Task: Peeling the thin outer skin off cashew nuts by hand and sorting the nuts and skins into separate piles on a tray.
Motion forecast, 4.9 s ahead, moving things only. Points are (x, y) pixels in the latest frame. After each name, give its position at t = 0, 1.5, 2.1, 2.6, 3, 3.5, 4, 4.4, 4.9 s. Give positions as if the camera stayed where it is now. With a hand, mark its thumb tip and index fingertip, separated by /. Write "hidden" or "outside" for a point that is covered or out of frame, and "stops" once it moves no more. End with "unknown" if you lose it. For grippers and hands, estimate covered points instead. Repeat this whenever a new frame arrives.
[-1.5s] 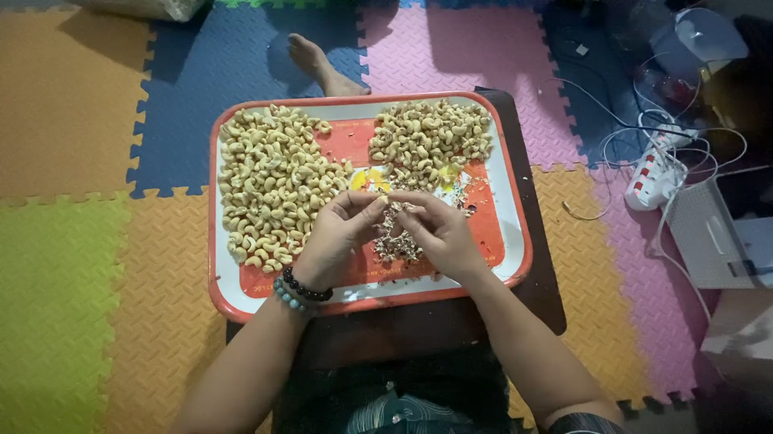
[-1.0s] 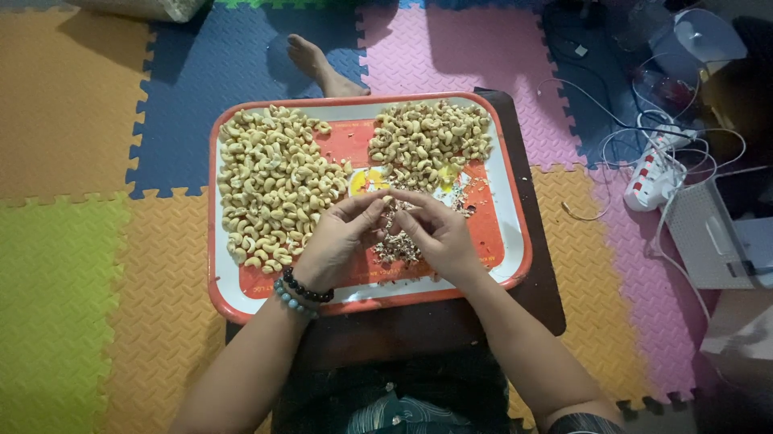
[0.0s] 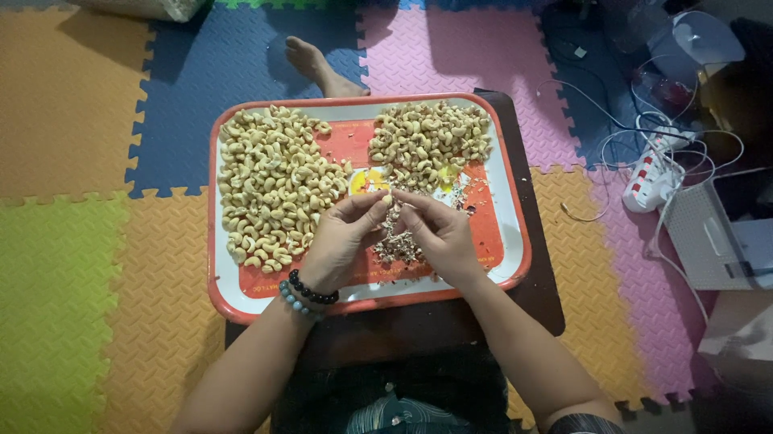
small dark-handled peeling knife: (420, 215) (472, 181) (455, 192) (433, 205) (416, 212) (417, 216) (416, 219) (422, 224) (418, 218)
cashew nut: hidden hidden (436, 187) (388, 201) stops
left hand: (384, 203)/(384, 194) (358, 183)/(354, 174) (390, 211)/(389, 187) (387, 208)/(386, 196) stops
right hand: (405, 212)/(394, 194) (458, 169)/(460, 148) (429, 197)/(435, 159) (420, 197)/(409, 176) (404, 214)/(394, 192) (402, 217)/(392, 194) (400, 220)/(391, 200) (402, 209)/(391, 196) (397, 217)/(390, 199)

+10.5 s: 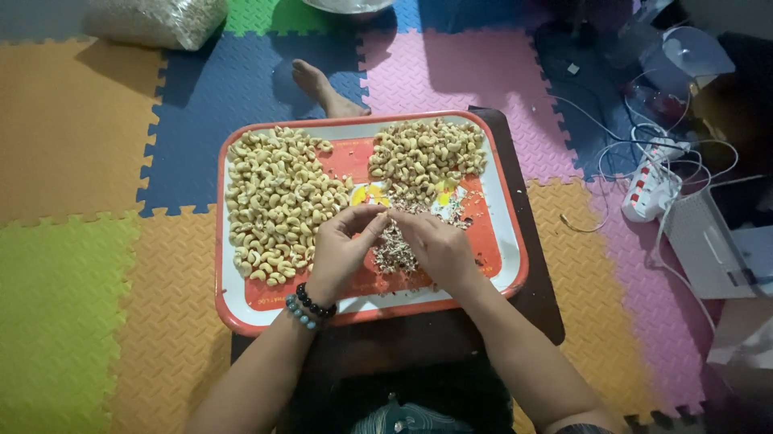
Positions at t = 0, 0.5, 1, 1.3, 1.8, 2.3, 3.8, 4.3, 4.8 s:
small dark-handled peeling knife: (421, 229) (425, 234) (480, 177) (461, 178) (424, 217) (418, 228) hidden (415, 230) (417, 228)
cashew nut: hidden hidden hidden (452, 173) (405, 219) (382, 212) (387, 215) (387, 214) (381, 213)
left hand: (386, 218)/(384, 210) (390, 223)/(388, 211) (315, 188)/(296, 167) (358, 204)/(352, 180) (399, 233)/(405, 209) (373, 211)/(375, 206) (391, 223)/(384, 205) (388, 223)/(382, 206) (371, 211)/(373, 199)
right hand: (405, 224)/(390, 209) (406, 224)/(392, 209) (467, 182)/(468, 149) (452, 185)/(452, 153) (404, 230)/(398, 180) (401, 229)/(388, 206) stops

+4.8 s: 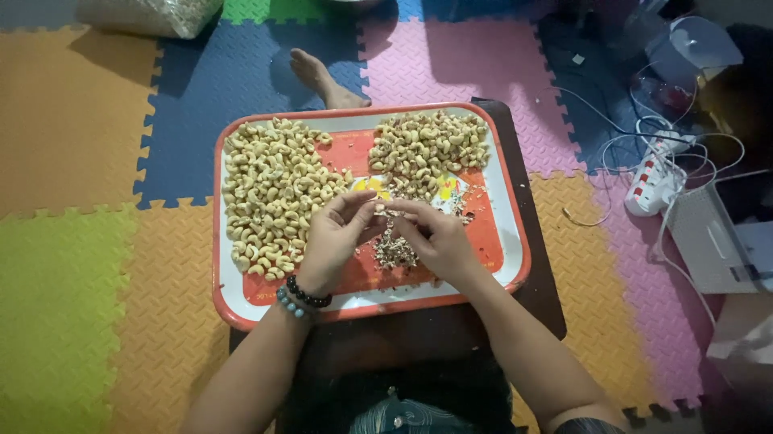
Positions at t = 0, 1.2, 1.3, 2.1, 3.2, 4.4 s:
small dark-handled peeling knife: (415, 223) hidden hidden (417, 223) (422, 222) (431, 215)
left hand: (369, 206)/(372, 194) (385, 221)/(379, 201) (386, 219)/(381, 200) (385, 220)/(378, 194) (383, 213)/(382, 197) (394, 220)/(400, 200)
right hand: (399, 219)/(387, 202) (399, 219)/(386, 206) (401, 217)/(386, 207) (402, 224)/(390, 202) (406, 212)/(393, 199) (405, 217)/(412, 171)

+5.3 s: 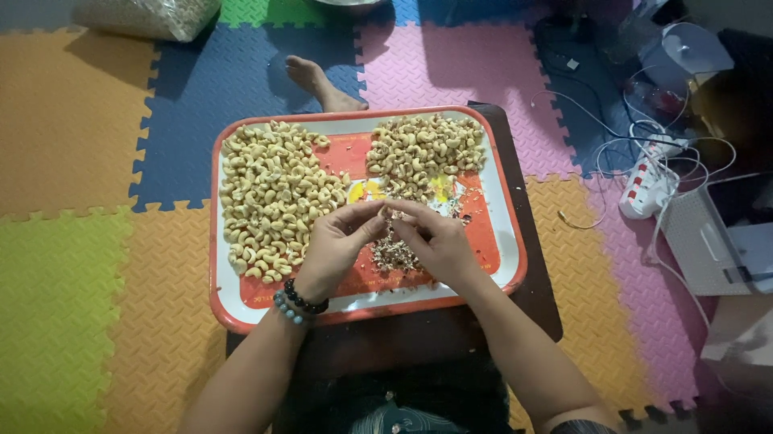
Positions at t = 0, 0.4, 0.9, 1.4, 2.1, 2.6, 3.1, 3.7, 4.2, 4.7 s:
small dark-handled peeling knife: (417, 228) (416, 231) (417, 227) (423, 227) (423, 228) (468, 184) (417, 226) stops
cashew nut: hidden hidden hidden hidden hidden (453, 180) (395, 217) (387, 212) stops
left hand: (383, 216)/(383, 202) (381, 219)/(383, 206) (385, 218)/(382, 205) (386, 221)/(385, 209) (393, 228)/(384, 212) (347, 197)/(334, 170) (394, 229)/(396, 217) (387, 216)/(385, 207) stops
right hand: (399, 222)/(389, 201) (396, 219)/(385, 202) (400, 225)/(392, 202) (405, 217)/(396, 203) (401, 221)/(389, 211) (456, 186)/(457, 155) (401, 222)/(392, 198) (398, 223)/(388, 201) (401, 215)/(390, 202) (402, 217)/(392, 201)

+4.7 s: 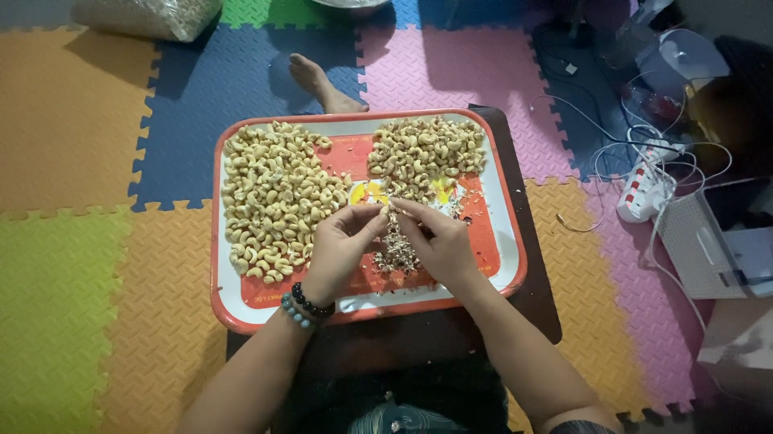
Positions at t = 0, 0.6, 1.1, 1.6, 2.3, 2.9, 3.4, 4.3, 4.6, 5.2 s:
small dark-handled peeling knife: (420, 225) (419, 226) (420, 225) (420, 220) (442, 213) (456, 187) (424, 221) (417, 227) stops
cashew nut: hidden hidden hidden hidden hidden (444, 183) (389, 215) stops
left hand: (385, 217)/(381, 211) (384, 210)/(383, 204) (386, 217)/(381, 207) (392, 220)/(384, 210) (373, 215)/(374, 209) (369, 213)/(372, 197) (384, 220)/(386, 208) stops
right hand: (402, 217)/(391, 200) (402, 217)/(390, 201) (402, 216)/(391, 199) (405, 220)/(396, 198) (423, 202)/(413, 186) (449, 191)/(444, 159) (398, 215)/(399, 179) (397, 221)/(387, 200) stops

